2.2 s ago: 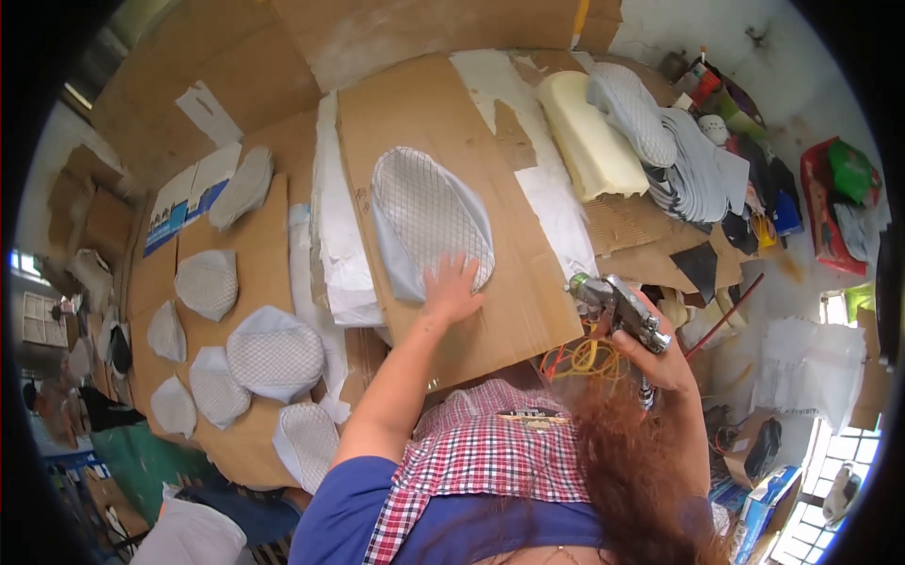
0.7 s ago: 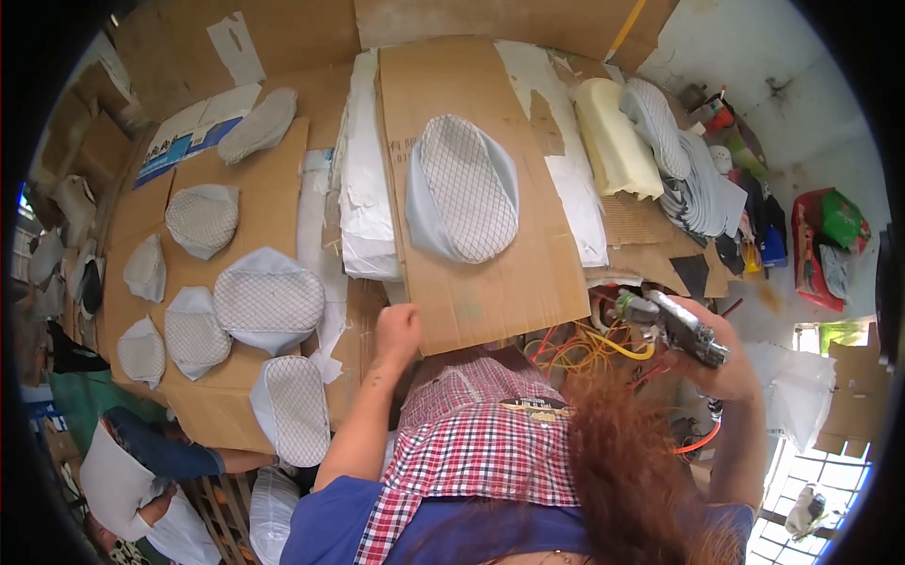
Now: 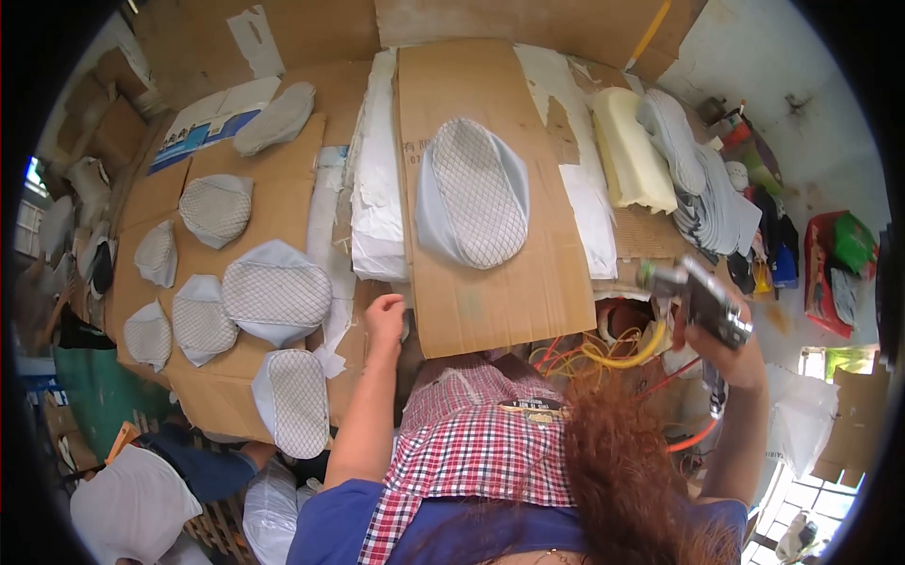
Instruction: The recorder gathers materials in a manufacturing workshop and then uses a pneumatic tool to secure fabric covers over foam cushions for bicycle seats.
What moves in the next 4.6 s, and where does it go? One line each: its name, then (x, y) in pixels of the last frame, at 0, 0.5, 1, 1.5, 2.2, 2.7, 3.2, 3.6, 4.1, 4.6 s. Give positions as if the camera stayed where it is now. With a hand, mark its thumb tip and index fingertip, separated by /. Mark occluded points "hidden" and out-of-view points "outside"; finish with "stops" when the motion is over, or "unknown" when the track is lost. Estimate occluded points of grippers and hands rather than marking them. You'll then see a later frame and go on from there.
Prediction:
gray quilted seat cover: (474, 194) (483, 187) (458, 186) (194, 142) (178, 173) stops
metal spray gun: (699, 297) (708, 278) (692, 224) (551, 217) (594, 231) stops
gray quilted seat cover: (673, 141) (673, 141) (673, 141) (673, 141) (673, 141) (681, 137) (721, 113) (653, 169) (639, 199) (585, 156)
left hand: (406, 303)/(406, 296) (477, 257)/(475, 262) (437, 207)/(437, 198) (137, 146)/(140, 142) (338, 195)/(343, 196) (555, 188)/(550, 190) (598, 177)/(594, 180) (610, 172)/(610, 171) (547, 163)/(579, 182) (566, 109)/(577, 109)
right hand: (687, 339)/(685, 283) (701, 303)/(695, 257) (680, 251)/(673, 232) (543, 242)/(540, 209) (595, 246)/(606, 220) (671, 184)/(687, 166) (750, 154)/(754, 142) (713, 216)/(711, 203) (691, 248)/(694, 221) (638, 257)/(629, 224)

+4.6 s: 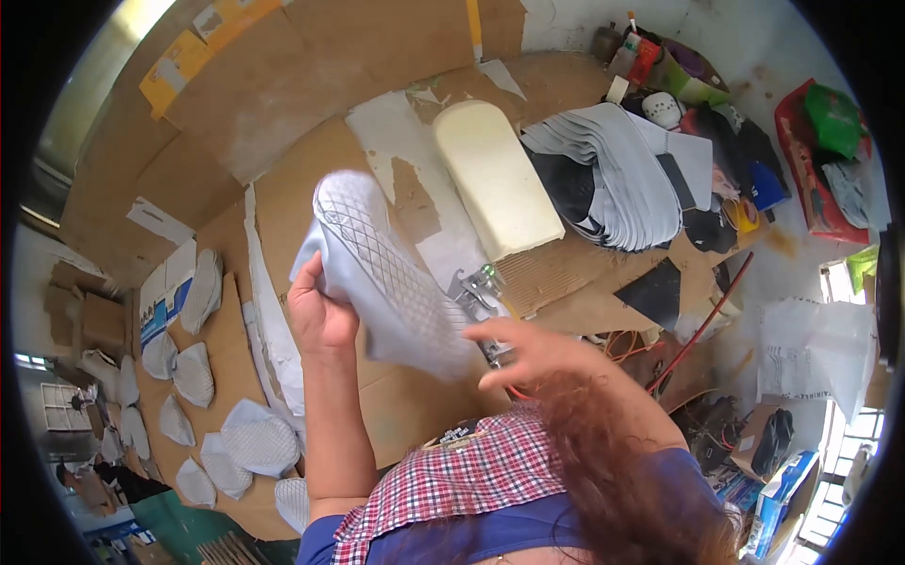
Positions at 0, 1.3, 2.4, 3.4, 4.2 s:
gray quilted seat cover: (382, 275) (580, 265) (348, 309) (267, 299) (342, 283)
long cream foam cushion: (496, 179) (489, 190) (275, 344) (390, 358) (390, 358)
left hand: (318, 258)/(338, 237) (459, 125)/(434, 120) (282, 326)/(316, 318) (210, 302)/(213, 284) (281, 288)/(293, 282)
right hand: (493, 359)/(474, 319) (636, 274)/(621, 244) (322, 278)/(288, 235) (231, 236)/(228, 233) (310, 228)/(310, 227)

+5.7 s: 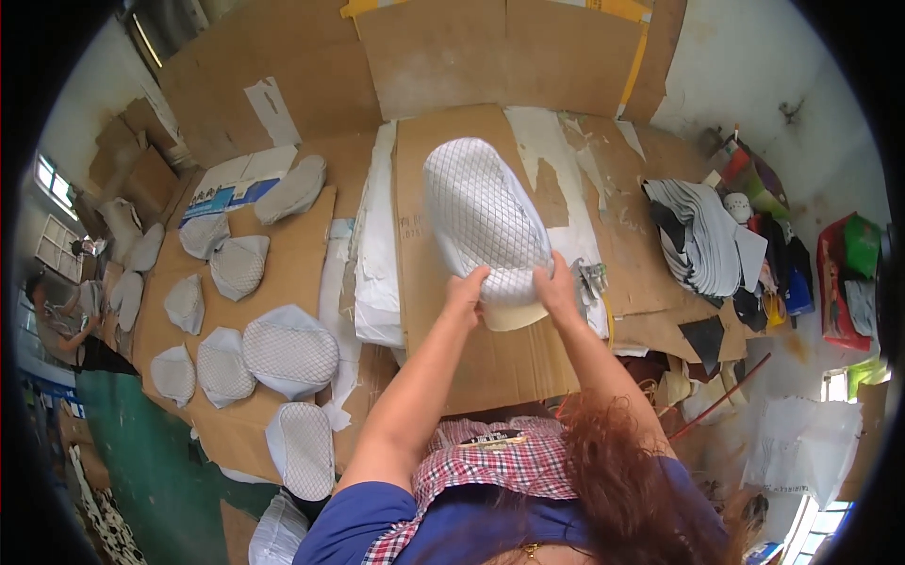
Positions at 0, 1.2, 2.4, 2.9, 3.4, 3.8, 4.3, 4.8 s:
gray quilted seat cover: (485, 219) (465, 235) (454, 217) (435, 197) (612, 172) (620, 194) stops
long cream foam cushion: (512, 314) (512, 314) (512, 314) (512, 314) (534, 259) (605, 295) (659, 407) (661, 401)
right hand: (534, 271)/(551, 253) (527, 272)/(532, 243) (541, 264)/(545, 260) (463, 211)/(471, 199) (630, 215)/(648, 219) (578, 342)/(583, 324) (631, 441)/(624, 436) (647, 423)/(635, 423)

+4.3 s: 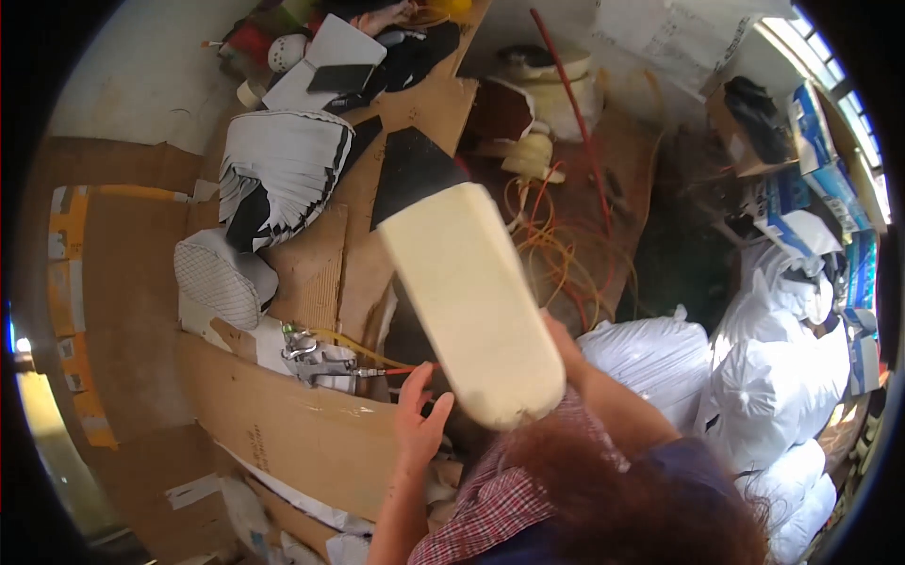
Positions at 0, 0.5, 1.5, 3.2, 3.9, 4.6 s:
gray quilted seat cover: (222, 278) (222, 278) (222, 278) (222, 278) (222, 278) (220, 296)
long cream foam cushion: (471, 304) (513, 216) (440, 146) (440, 146) hidden hidden
worn cream foam cushion: hidden hidden hidden (516, 98) (551, 94) (271, 432)
left hand: (432, 401)/(411, 371) (384, 226)/(363, 203) (404, 232)/(363, 212) (402, 213)/(361, 211) (400, 232)/(373, 214) (299, 448)/(291, 447)
right hand: (522, 327)/(515, 329) (542, 233)/(538, 246) (545, 164)/(547, 158) (541, 106)/(543, 91) (627, 135)/(610, 130) (281, 290)/(295, 271)

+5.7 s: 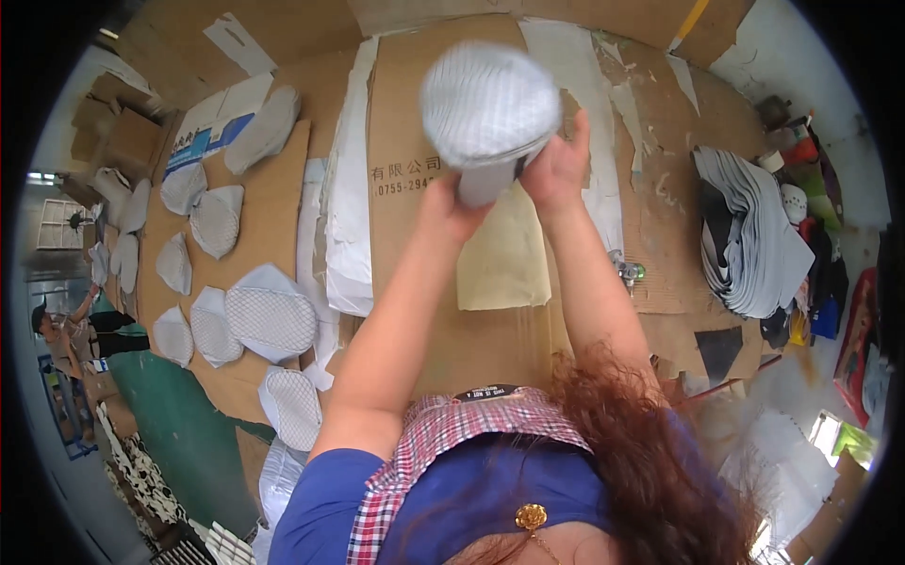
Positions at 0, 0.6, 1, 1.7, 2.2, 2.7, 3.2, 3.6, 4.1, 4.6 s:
gray quilted seat cover: (489, 110) (502, 277) (547, 298) (483, 251) (487, 250) (608, 206) (606, 192) (606, 192) (606, 192) (594, 189)
worn cream foam cushion: (502, 254) (502, 254) (502, 254) (502, 254) (415, 229) (439, 234) (687, 359) (673, 442) hidden hidden
left hand: (454, 162)/(470, 148) (466, 323)/(481, 321) (487, 350)/(492, 355) (435, 310)/(449, 305) (413, 256)/(423, 263) (378, 230)/(387, 216) (626, 307)/(631, 283) (545, 275)/(539, 262) (495, 236)/(472, 239) (507, 187)/(499, 184)
right hand: (586, 114)/(535, 94) (562, 333)/(552, 316) (567, 354)/(564, 347) (528, 306)/(528, 301) (549, 261)/(546, 258) (635, 232)/(651, 219) (646, 428)/(662, 405) (654, 451)/(647, 454) (734, 379)/(740, 384) (700, 334)/(703, 327)

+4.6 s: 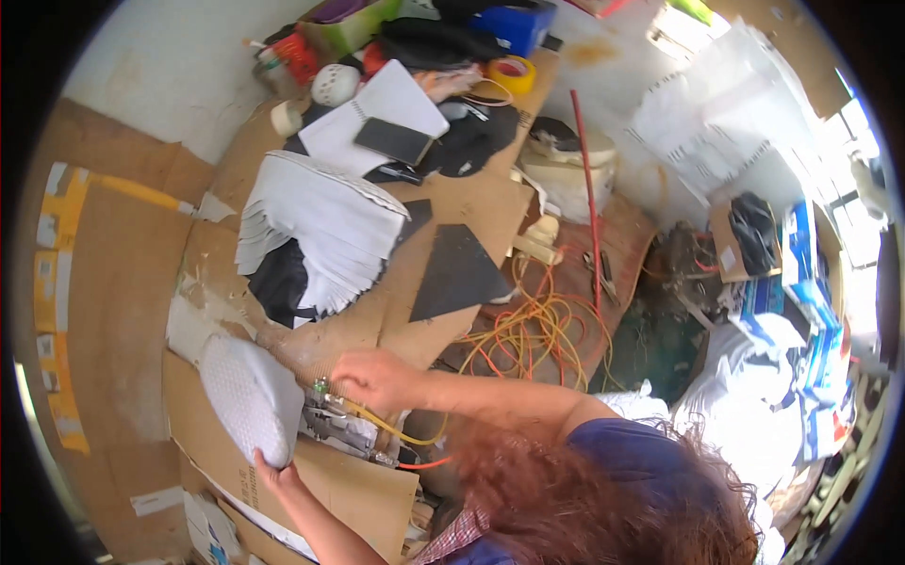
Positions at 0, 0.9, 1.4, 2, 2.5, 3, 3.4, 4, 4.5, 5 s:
gray quilted seat cover: (252, 398) (257, 430) (261, 447) (277, 480) (284, 561) (176, 549) (215, 468) (276, 491) (294, 479) (278, 492)
black-topped foam cushion: (556, 136) (552, 132) (557, 122) (406, 106) (257, 541) (257, 541) (257, 541) hidden hidden hidden
left hand: (252, 451)/(258, 444) (336, 415)/(346, 406) (292, 465)/(304, 463) (293, 521)/(294, 506) outside outside/(177, 558) (220, 495)/(207, 472) (303, 524)/(307, 507) (338, 521)/(344, 506) (295, 529)/(281, 533)
right hand: (353, 379)/(345, 373) (555, 140)/(554, 143) (587, 130)/(588, 128) (732, 154)/(700, 120) (357, 510)/(371, 514) (157, 519)/(154, 516) (217, 438)/(215, 428) (334, 490)/(335, 491) (354, 475)/(359, 474) (336, 432)/(312, 418)

